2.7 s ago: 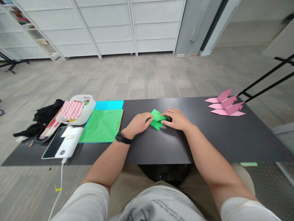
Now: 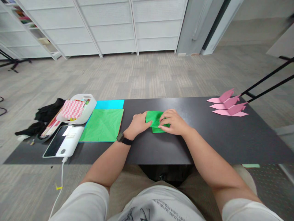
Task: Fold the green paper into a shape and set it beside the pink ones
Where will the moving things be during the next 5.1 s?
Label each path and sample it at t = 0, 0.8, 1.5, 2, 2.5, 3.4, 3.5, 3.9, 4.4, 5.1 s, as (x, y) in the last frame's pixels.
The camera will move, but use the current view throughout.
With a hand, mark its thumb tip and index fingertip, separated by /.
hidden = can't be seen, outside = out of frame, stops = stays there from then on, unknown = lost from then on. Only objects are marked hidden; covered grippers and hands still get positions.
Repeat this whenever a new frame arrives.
folded green origami paper: (156, 121) (154, 117) (158, 117) stops
left hand: (151, 121)/(151, 114) (146, 115)/(144, 101) (150, 118)/(151, 116) (154, 121)/(151, 120) (155, 123)/(150, 122) (156, 123)/(152, 119) stops
right hand: (159, 127)/(160, 128) (161, 124)/(159, 125) (170, 118)/(165, 119) (167, 117)/(167, 117) (164, 116)/(164, 116) (160, 120)/(165, 112) (159, 120)/(165, 111) (160, 119)/(165, 109) (166, 116)/(172, 106) (175, 109)/(176, 109)

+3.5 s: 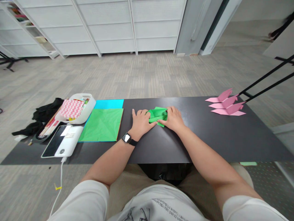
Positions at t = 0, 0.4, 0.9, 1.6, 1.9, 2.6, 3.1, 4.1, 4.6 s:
left hand: (156, 122)/(152, 118) (157, 122)/(152, 118) (157, 122)/(152, 118) (156, 122)/(151, 118) (156, 122)/(151, 118) (154, 120)/(154, 119) (154, 120)/(154, 120) (153, 117)/(155, 115) (148, 116)/(150, 115)
right hand: (159, 120)/(164, 110) (159, 119)/(165, 108) (166, 116)/(172, 106) (175, 108)/(175, 109) (159, 124)/(156, 123) (166, 117)/(163, 117) (166, 117)/(163, 116) (163, 116)/(160, 116) (160, 120)/(159, 117)

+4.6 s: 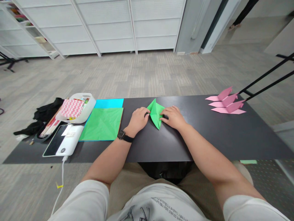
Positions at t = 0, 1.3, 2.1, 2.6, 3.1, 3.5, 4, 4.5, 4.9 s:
folded green origami paper: (156, 114) (156, 115) (159, 123) (159, 125) (158, 122) (158, 118) (158, 117) stops
left hand: (148, 115)/(150, 114) (151, 119)/(152, 116) (155, 124)/(155, 123) (154, 125)/(155, 119) (154, 122)/(155, 116) (154, 120)/(154, 118) (158, 128)/(155, 120) (158, 130)/(160, 124) (160, 130)/(158, 130)
right hand: (160, 119)/(159, 116) (162, 120)/(161, 120) (160, 122)/(156, 118) (159, 124)/(155, 121) (159, 122)/(156, 118) (159, 117)/(158, 113) stops

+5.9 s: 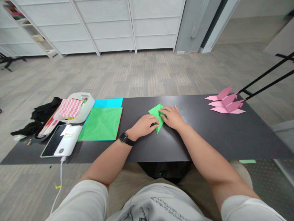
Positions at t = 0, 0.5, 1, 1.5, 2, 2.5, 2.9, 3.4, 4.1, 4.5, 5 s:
left hand: (158, 126)/(159, 126) (155, 124)/(154, 118) (151, 116)/(152, 116) (152, 116)/(152, 112) (153, 117)/(155, 111) (150, 121)/(156, 119) (151, 119)/(154, 118) (154, 124)/(156, 119) (155, 125)/(157, 120) stops
right hand: (162, 115)/(158, 112) (163, 116)/(158, 113) (169, 116)/(160, 109) (165, 111)/(163, 111) (161, 114)/(160, 111) (168, 114)/(160, 113) (168, 116)/(157, 114) (164, 118)/(158, 118) (164, 118)/(160, 118) stops

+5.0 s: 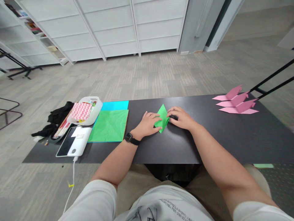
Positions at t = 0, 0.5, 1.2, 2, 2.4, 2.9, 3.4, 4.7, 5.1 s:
right hand: (170, 119)/(166, 118) (169, 118)/(168, 119) (165, 119)/(166, 118) (165, 120)/(165, 118) (165, 118)/(166, 117) (165, 122)/(166, 118) (164, 130)/(165, 118) (169, 114)/(172, 107) (168, 116)/(166, 114)

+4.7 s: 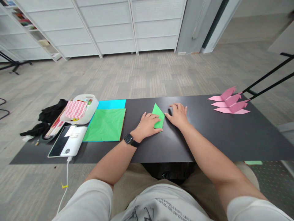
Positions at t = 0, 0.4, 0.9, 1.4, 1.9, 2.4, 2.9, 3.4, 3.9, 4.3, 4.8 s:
left hand: (162, 130)/(161, 122) (162, 130)/(161, 121) (154, 118)/(155, 113) (155, 121)/(158, 118) (155, 120)/(157, 118) (154, 119)/(158, 118) (155, 118)/(155, 119) (153, 117)/(152, 118) (152, 118)/(152, 118) (153, 118)/(152, 117) (155, 121)/(154, 118)
right hand: (166, 113)/(169, 107) (165, 115)/(164, 114) (168, 115)/(165, 113) (167, 116)/(165, 114) (167, 116)/(165, 114) (167, 116)/(165, 114) (165, 119)/(164, 117) (162, 124)/(159, 123) (162, 123)/(158, 121) (162, 121)/(155, 121) (163, 119)/(158, 118)

